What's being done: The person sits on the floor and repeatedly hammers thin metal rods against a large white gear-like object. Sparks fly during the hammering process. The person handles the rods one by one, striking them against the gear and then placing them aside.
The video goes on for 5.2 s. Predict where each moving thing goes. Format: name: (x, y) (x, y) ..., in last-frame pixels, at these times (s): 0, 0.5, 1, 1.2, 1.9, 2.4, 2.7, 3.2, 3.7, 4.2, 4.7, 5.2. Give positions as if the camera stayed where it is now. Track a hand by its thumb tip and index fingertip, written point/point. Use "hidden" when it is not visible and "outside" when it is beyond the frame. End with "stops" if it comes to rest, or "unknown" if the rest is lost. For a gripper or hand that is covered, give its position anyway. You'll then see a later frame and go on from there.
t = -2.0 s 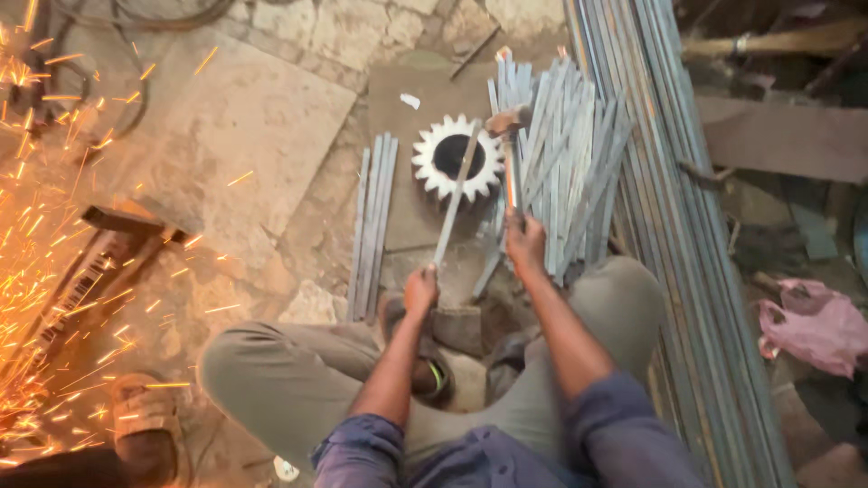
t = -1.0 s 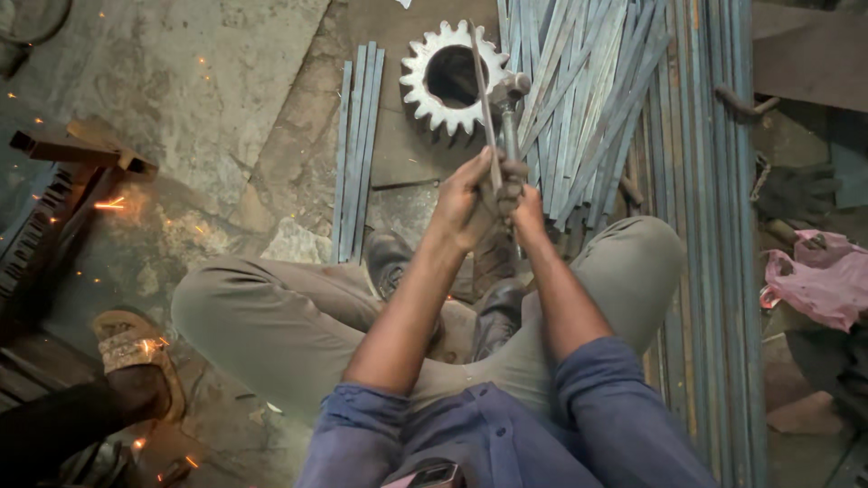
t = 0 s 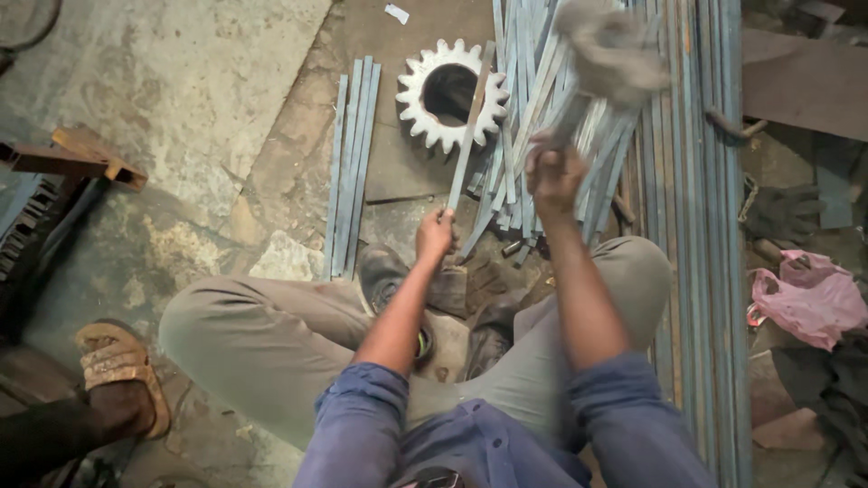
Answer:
metal-handled hammer: (576, 106) (559, 74) (565, 73) (614, 71) (634, 85) (551, 95) (821, 73) (527, 120) (534, 103) (634, 77) (576, 71) (537, 129)
thin flat metal strip: (471, 129) (468, 139) (478, 137) (474, 140) (472, 140) (470, 140) (477, 156) (473, 157) (476, 162) (473, 138) (474, 158) (476, 156)
left hand: (450, 211)/(453, 220) (450, 218)/(452, 230) (454, 218)/(453, 227) (453, 217)/(453, 229) (453, 218)/(453, 229) (455, 216)/(449, 222) (456, 222)/(460, 237) (449, 229)/(451, 246) (449, 235)/(449, 246) (453, 219)/(456, 229) (456, 228)/(461, 246) (456, 236)/(463, 249)
right hand: (549, 156)/(534, 147) (548, 140)/(535, 146) (559, 142)/(547, 155) (580, 139)/(558, 134) (565, 138)/(547, 140) (549, 166)/(539, 186) (767, 129)/(697, 96) (536, 150)/(532, 180) (537, 146)/(538, 167) (592, 146)/(569, 152) (558, 141)/(546, 169) (529, 167)/(528, 197)

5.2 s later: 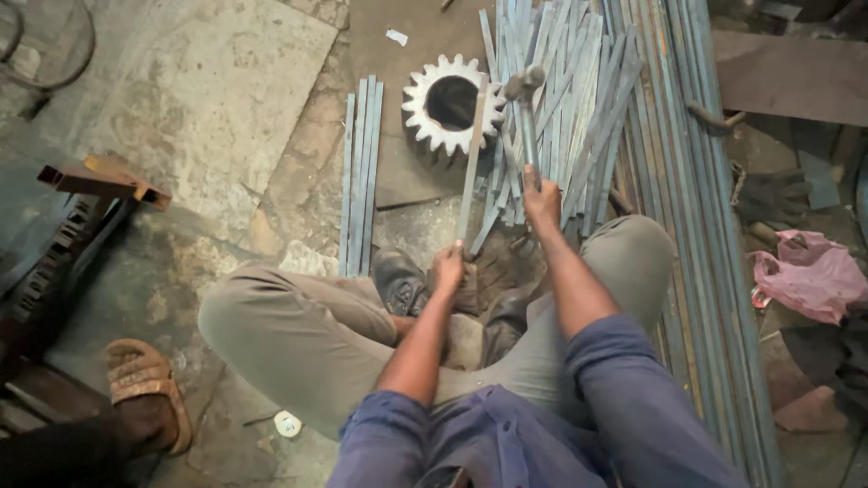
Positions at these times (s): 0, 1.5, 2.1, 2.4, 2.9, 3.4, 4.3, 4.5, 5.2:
metal-handled hammer: (528, 131) (524, 113) (546, 96) (520, 97) (529, 47) (597, 130) (689, 173) (794, 169) (542, 238)
thin flat metal strip: (472, 163) (472, 133) (468, 157) (470, 164) (471, 169) (470, 159) (426, 177) (427, 174) (419, 158)
left hand: (459, 240)/(466, 253) (458, 222)/(459, 233) (456, 245)/(457, 255) (457, 248)/(455, 255) (459, 251)/(455, 266) (469, 240)/(468, 253) (437, 157)/(436, 147) (438, 163)/(442, 153) (423, 159)/(416, 150)
right hand: (523, 168)/(525, 198) (526, 160)/(523, 177) (534, 142)/(530, 159) (527, 144)/(523, 170) (531, 102)/(526, 115) (575, 193)/(570, 201) (702, 216)/(648, 196) outside/(773, 139) (540, 208)/(532, 237)

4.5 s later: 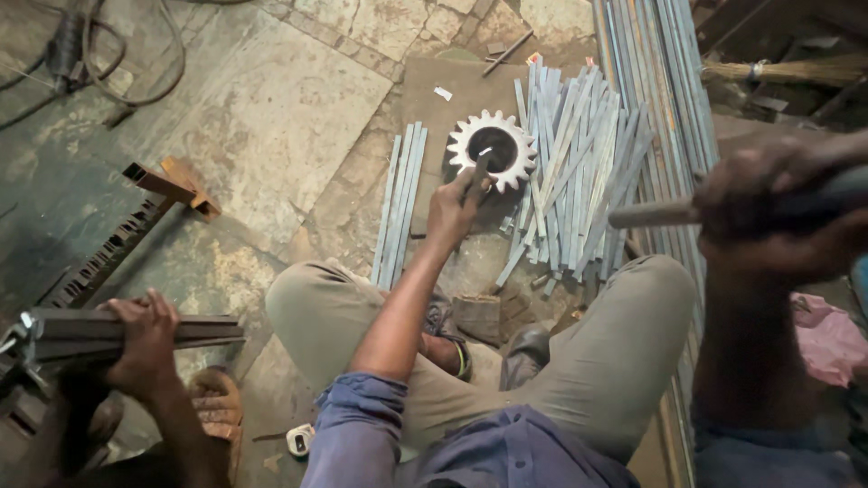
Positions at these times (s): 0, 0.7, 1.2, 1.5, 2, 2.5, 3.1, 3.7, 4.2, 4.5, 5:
metal-handled hammer: (800, 201) (563, 270) (530, 299) (524, 303) (528, 314) (526, 317) (562, 232) (559, 156) (542, 184) (534, 202) (528, 216)
thin flat metal strip: (473, 190) (462, 180) (482, 146) (486, 180) (520, 177) (531, 154) (506, 153) (514, 144) (506, 148) (501, 142) (520, 90)
left hand: (484, 181)/(488, 173) (467, 181)/(461, 173) (491, 205)/(482, 193) (463, 254)/(462, 263) (515, 225)/(532, 228) (529, 179)/(549, 187) (494, 220)/(496, 233) (498, 212)/(498, 230) (491, 224)/(495, 240) (500, 177)/(513, 184) (514, 106)/(539, 121)
right hand: (865, 216)/(783, 175) (565, 241)/(555, 267) (530, 265)/(520, 289) (526, 266)/(515, 292) (532, 268)/(520, 292) (531, 274)/(520, 296) (565, 233)/(551, 252) (559, 177)/(557, 185) (543, 200)/(545, 207) (536, 214)/(539, 222) (520, 228)/(519, 240)

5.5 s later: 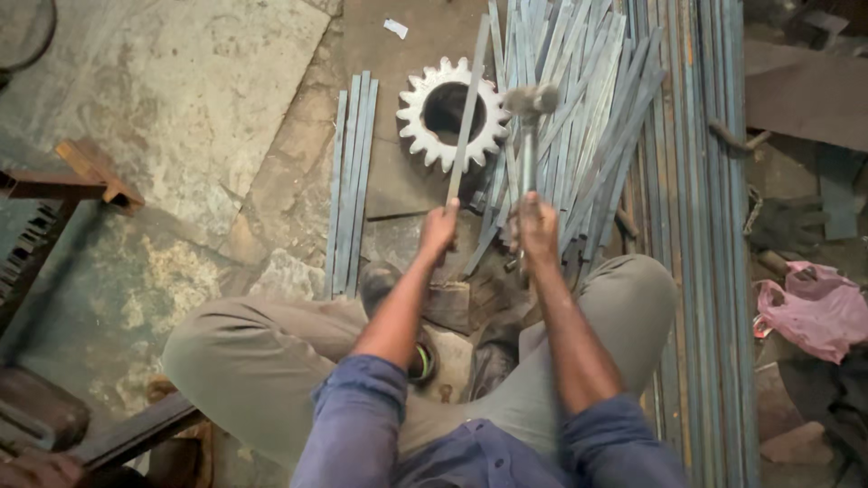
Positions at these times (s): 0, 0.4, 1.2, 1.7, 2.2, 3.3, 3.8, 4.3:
metal-handled hammer: (528, 163) (535, 142) (503, 115) (513, 151) (515, 148) (520, 148) (536, 141) (505, 137)
thin flat metal strip: (468, 111) (477, 138) (464, 166) (480, 56) (444, 158) (484, 147) (461, 139) (471, 149)
left hand: (455, 198)/(453, 221) (458, 219)/(457, 252) (449, 253)/(442, 263) (451, 174)/(443, 160) (435, 229)/(435, 235) (485, 177)/(523, 192) (463, 206)/(465, 208) (456, 233)/(451, 232)
right hand: (531, 195)/(515, 213) (530, 168)/(522, 179) (501, 153)/(510, 157) (504, 197)/(514, 194) (504, 196)/(516, 193) (509, 194)/(517, 188) (524, 182)/(528, 193) (516, 167)/(516, 185)

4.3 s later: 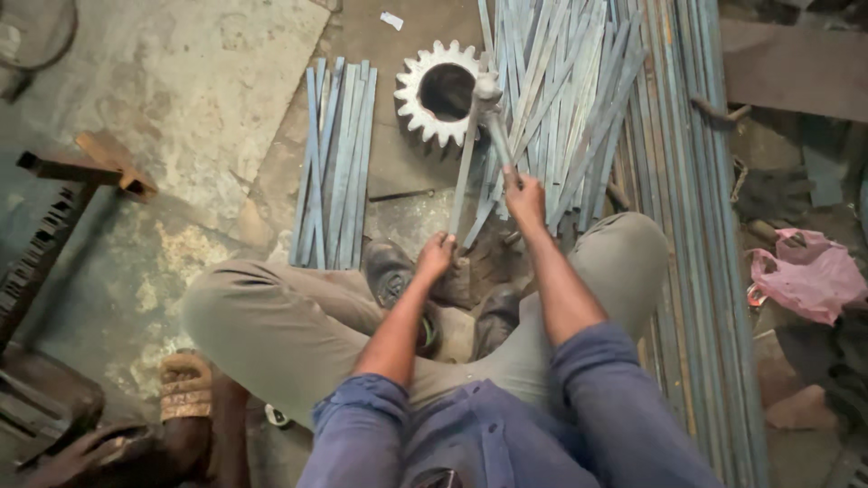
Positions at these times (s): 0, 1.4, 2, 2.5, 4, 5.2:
metal-handled hammer: (498, 136) (452, 260) (461, 258) (461, 258) (473, 265) (483, 300)
thin flat metal strip: hidden hidden hidden (321, 164) (449, 162) (483, 115)
left hand: (454, 233)/(449, 233) (422, 193)/(405, 186) (330, 223)/(314, 222) (321, 238)/(315, 231) (440, 232)/(445, 247) (477, 150)/(511, 164)
right hand: (510, 163)/(510, 181) (448, 265)/(447, 271) (463, 265)/(461, 263) (482, 263)/(479, 247) (484, 264)/(485, 244) (469, 273)/(468, 263)

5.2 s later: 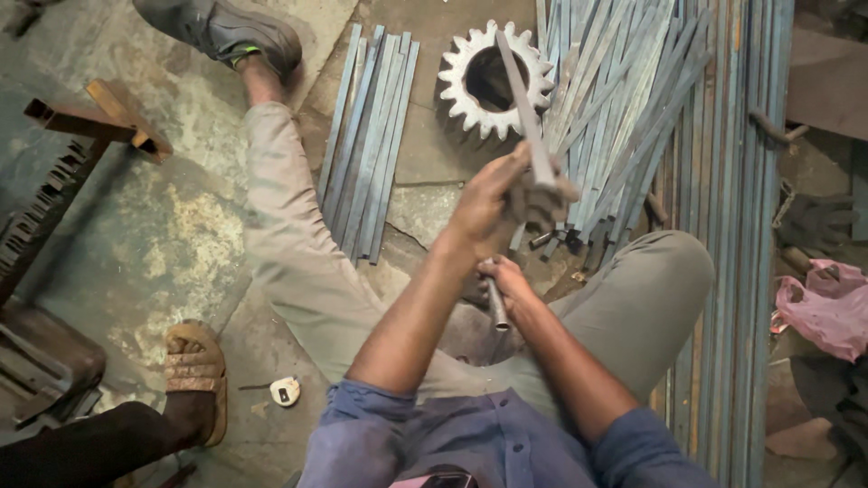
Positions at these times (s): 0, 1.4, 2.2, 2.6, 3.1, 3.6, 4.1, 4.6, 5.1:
metal-handled hammer: (494, 296) (527, 89) outside (512, 72) (552, 130) (551, 132) outside (535, 105) (539, 131)
thin flat metal strip: (525, 108) (474, 118) (470, 125) (457, 144) (519, 27) (465, 148) (456, 144) (455, 181) (513, 116)
left hand: (514, 147)/(550, 165) (450, 175)/(451, 193) (443, 197)/(448, 221) (437, 200)/(446, 229) (485, 141)/(492, 143) (459, 198)/(458, 221) (437, 230)/(442, 244) (446, 229)/(454, 244) (510, 152)/(542, 168)
right hand: (482, 266)/(482, 255) (531, 132)/(535, 125) (569, 40)/(565, 32) (521, 108)/(526, 91) (553, 175)/(567, 154) (548, 168)/(548, 160) (566, 67)/(574, 44) (542, 153)/(556, 133) (549, 183)/(536, 181)

